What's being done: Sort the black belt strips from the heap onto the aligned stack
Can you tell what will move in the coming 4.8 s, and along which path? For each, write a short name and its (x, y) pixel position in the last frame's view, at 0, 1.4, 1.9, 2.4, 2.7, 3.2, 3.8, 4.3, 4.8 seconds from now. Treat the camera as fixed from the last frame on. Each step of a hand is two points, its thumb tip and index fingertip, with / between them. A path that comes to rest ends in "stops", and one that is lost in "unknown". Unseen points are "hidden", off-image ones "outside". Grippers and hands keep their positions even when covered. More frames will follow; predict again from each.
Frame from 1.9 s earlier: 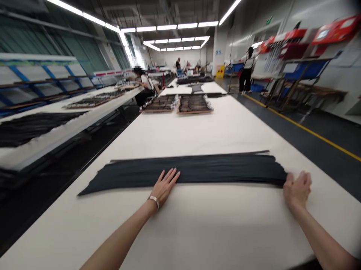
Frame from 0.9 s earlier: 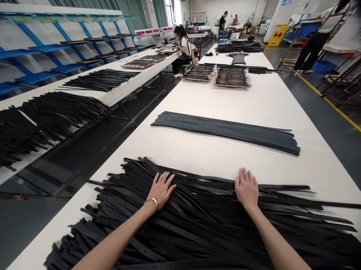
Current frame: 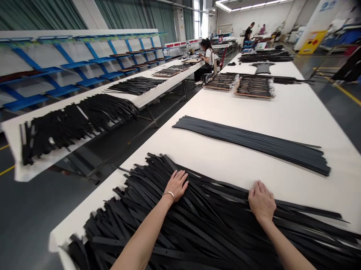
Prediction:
narrow bunch of black belt strips: hidden (223, 185) (232, 176) (234, 177) (231, 172) (226, 167) (228, 172) (229, 174) (226, 174)
left hand: (188, 182)/(189, 174) (204, 184)/(204, 180) (191, 165)/(195, 165) (202, 157)/(204, 159) (192, 156)/(195, 157) (199, 168)/(201, 167) (207, 166)/(205, 166) (203, 184)/(202, 181) (204, 165)/(202, 167)
right hand: (255, 190)/(256, 182) (221, 190)/(224, 187) (251, 186)/(251, 183) (264, 181)/(266, 172) (226, 168)/(220, 168) (224, 167)/(226, 174) (225, 170)/(223, 172) stops

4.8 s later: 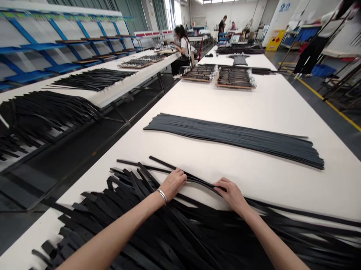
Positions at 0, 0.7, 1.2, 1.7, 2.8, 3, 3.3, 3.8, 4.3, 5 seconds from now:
left hand: (187, 180)/(185, 184) (131, 173)/(134, 166) (132, 161)/(138, 155) (190, 209)/(191, 213) (191, 183)/(190, 182) (192, 184)/(190, 182) (192, 194)/(193, 186) (189, 207)/(189, 199) (198, 180)/(197, 180) (190, 220)/(191, 218)

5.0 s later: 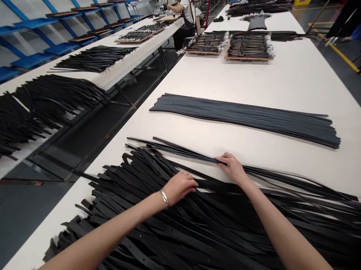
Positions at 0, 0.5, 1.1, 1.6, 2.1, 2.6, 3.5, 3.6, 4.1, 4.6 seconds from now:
narrow bunch of black belt strips: (221, 162) (219, 161) (217, 161) (219, 161) (220, 160) (222, 159) (219, 161) (216, 157) stops
left hand: (194, 190)/(196, 188) (210, 164)/(208, 164) (207, 170)/(207, 168) (205, 158)/(203, 155) (205, 159)/(203, 155) (158, 146)/(156, 144) (196, 159)/(195, 161) (197, 155)/(195, 157) (198, 152)/(199, 148) (199, 152)/(199, 148)
right hand: (218, 164)/(213, 158) (218, 163)/(213, 157) (218, 163)/(213, 158) (255, 181)/(250, 174) (252, 171)/(253, 156) (221, 161)/(217, 156) (219, 160)/(216, 155) (218, 159)/(215, 155) (261, 194)/(258, 191) (276, 180)/(279, 163)

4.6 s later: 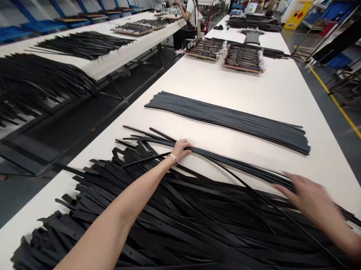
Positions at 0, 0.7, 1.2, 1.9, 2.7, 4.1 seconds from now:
left hand: (192, 152)/(193, 148) (200, 183)/(199, 184) (198, 152)/(199, 149) (191, 193)/(191, 189) (178, 149)/(178, 144) (192, 159)/(193, 161)
right hand: (259, 180)/(263, 166) (216, 158)/(214, 153) (215, 163)/(213, 153) (217, 160)/(213, 153) (216, 162)/(212, 154) (215, 162)/(207, 151)

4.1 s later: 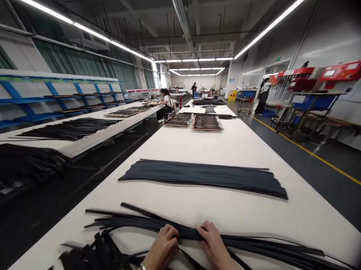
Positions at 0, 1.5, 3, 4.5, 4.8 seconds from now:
narrow bunch of black belt strips: (191, 233) (207, 241) (203, 232) (188, 227) (190, 229)
left hand: (176, 248)/(177, 252) (155, 266)/(155, 269) (179, 229)/(179, 221) stops
right hand: (207, 244)/(194, 228) (206, 246)/(197, 231) (303, 252)/(294, 233) unknown

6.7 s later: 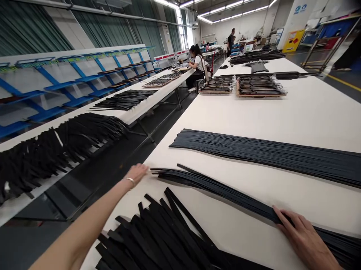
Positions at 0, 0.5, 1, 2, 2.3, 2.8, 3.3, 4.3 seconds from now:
narrow bunch of black belt strips: (254, 206) (251, 196) (256, 193) (360, 219) outside outside (329, 216) (328, 215)
left hand: (148, 171)/(150, 169) (267, 209)/(273, 197) (263, 200)/(266, 193) outside outside outside outside outside
right hand: (279, 228)/(274, 208) (281, 216)/(276, 199) outside outside outside outside outside outside

